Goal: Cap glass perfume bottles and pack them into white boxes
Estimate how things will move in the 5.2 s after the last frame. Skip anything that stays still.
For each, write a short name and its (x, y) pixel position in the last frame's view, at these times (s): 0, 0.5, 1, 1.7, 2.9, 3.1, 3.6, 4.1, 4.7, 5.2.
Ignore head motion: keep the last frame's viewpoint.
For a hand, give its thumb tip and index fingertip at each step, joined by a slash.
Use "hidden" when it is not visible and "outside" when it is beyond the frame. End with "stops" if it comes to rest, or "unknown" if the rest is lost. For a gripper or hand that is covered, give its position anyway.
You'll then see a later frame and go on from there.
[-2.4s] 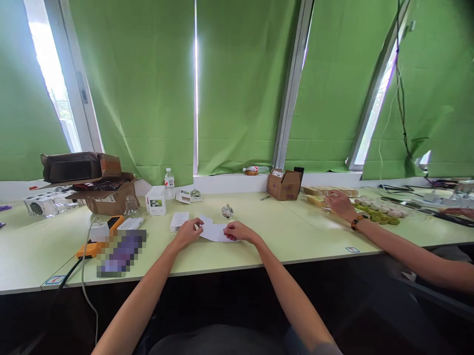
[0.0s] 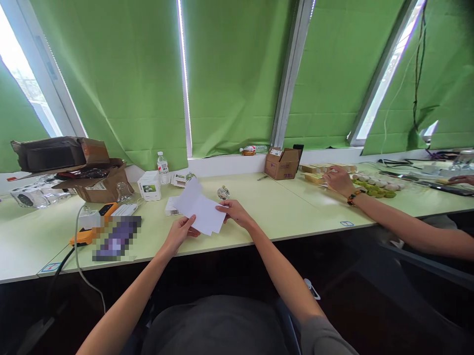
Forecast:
left hand: (197, 218)/(200, 223) (192, 218)/(194, 219) (192, 217)/(192, 218) (193, 219)/(193, 218) (192, 215)/(193, 211) (193, 217)/(193, 212) (192, 216)/(193, 211) (192, 217)/(194, 212) (193, 216)/(193, 209) (192, 215)/(193, 208)
right hand: (217, 208)/(217, 210) (217, 211)/(212, 201) (214, 222)/(207, 211) (215, 226)/(206, 212) (215, 227)/(206, 212) (215, 228)/(206, 212) (213, 224)/(206, 213) (216, 209)/(215, 205) (217, 208)/(214, 209) (218, 210)/(212, 208)

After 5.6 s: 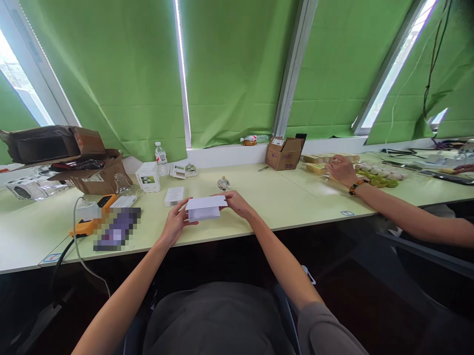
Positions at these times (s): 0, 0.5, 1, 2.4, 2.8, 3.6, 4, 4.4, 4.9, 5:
white cardboard liner: (205, 207) (205, 210) (206, 211) (203, 201) (203, 201) (203, 199) (202, 199) (202, 200) (204, 197) (205, 197)
left hand: (191, 207)/(192, 199) (189, 205)/(193, 201) (191, 206)/(196, 205) (196, 211)/(195, 203) (197, 210)/(198, 206) (196, 209)/(200, 207) (197, 211)/(199, 207) (198, 211)/(199, 206) (193, 207)/(197, 205) (191, 207)/(192, 205)

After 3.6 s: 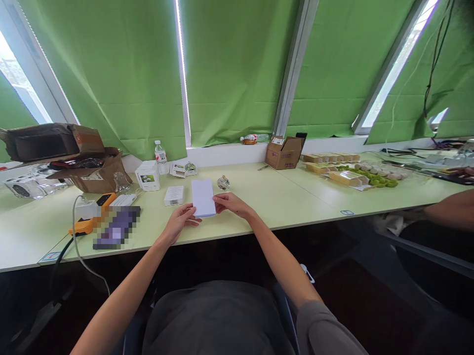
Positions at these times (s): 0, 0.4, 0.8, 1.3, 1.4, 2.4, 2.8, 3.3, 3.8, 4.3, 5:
white cardboard liner: (203, 198) (202, 198) (202, 198) (204, 196) (205, 196) (205, 196) (205, 197) (205, 197) (204, 197) (205, 195) (214, 183)
white printed perfume box: (174, 195) (174, 195) (174, 195) (174, 195) (174, 195) (175, 198) (175, 202) (177, 205) (180, 204) (181, 204) (185, 203)
left hand: (196, 208)/(199, 206) (197, 210)/(199, 205) (197, 210)/(199, 204) (193, 205)/(197, 204) (191, 206)/(192, 204) (186, 213)/(177, 198) (187, 210)/(181, 208) (187, 211)/(183, 210) (179, 208)/(176, 201) (185, 212)/(171, 197) (187, 207)/(177, 198)
right hand: (215, 199)/(211, 206) (214, 200)/(210, 204) (214, 202)/(209, 202) (214, 200)/(212, 203) (214, 198)/(213, 202) (214, 199)/(213, 203) (214, 200)/(212, 203) (214, 199)/(212, 203) (214, 199)/(212, 203) (214, 198)/(213, 202) (223, 186)/(220, 190)

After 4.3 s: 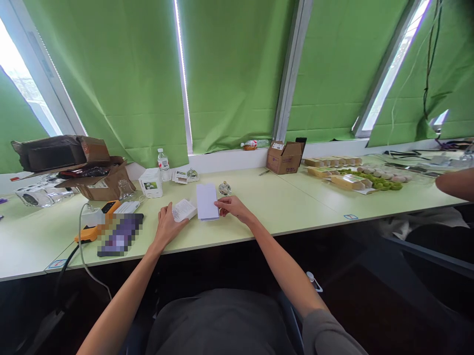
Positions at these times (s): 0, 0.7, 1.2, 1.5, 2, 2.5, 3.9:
white cardboard liner: (207, 201) (215, 189) (218, 187) (218, 187) (217, 188) (217, 188) (202, 196)
white printed perfume box: (184, 210) (187, 210) (190, 210) (188, 211) (185, 213) (188, 216) (195, 225)
left hand: (187, 219)/(173, 204) (189, 214)/(179, 204) (186, 213)/(182, 197) (184, 220)/(182, 194) (184, 224)/(185, 200) (188, 217)/(184, 200) (193, 220)/(194, 209)
right hand: (216, 204)/(214, 208) (224, 192)/(222, 196) (226, 191)/(223, 194) (226, 191)/(223, 194) (226, 192)/(222, 195) (225, 192)/(222, 195) (212, 206)/(209, 199)

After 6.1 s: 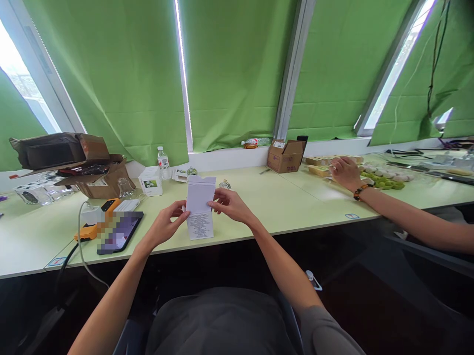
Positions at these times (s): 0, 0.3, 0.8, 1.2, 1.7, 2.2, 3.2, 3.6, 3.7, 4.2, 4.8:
white cardboard liner: (201, 194) (200, 195) (199, 195) (199, 194) (197, 197) (198, 199) (197, 202) stops

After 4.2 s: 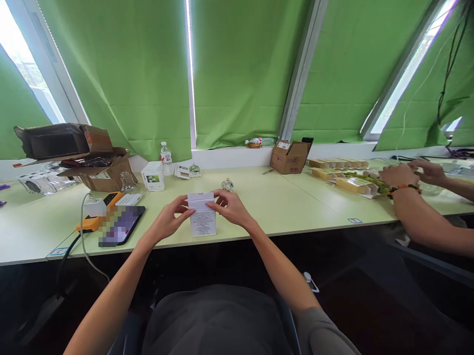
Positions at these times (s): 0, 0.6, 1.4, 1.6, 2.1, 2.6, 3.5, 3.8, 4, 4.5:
right hand: (209, 204)/(207, 200) (208, 205)/(207, 202) (210, 204)/(208, 202) (211, 204)/(208, 202) (211, 206)/(207, 206) (211, 209)/(208, 210) (208, 212)/(208, 213) (209, 212)/(205, 210) (208, 212)/(206, 210) (209, 214)/(206, 214)

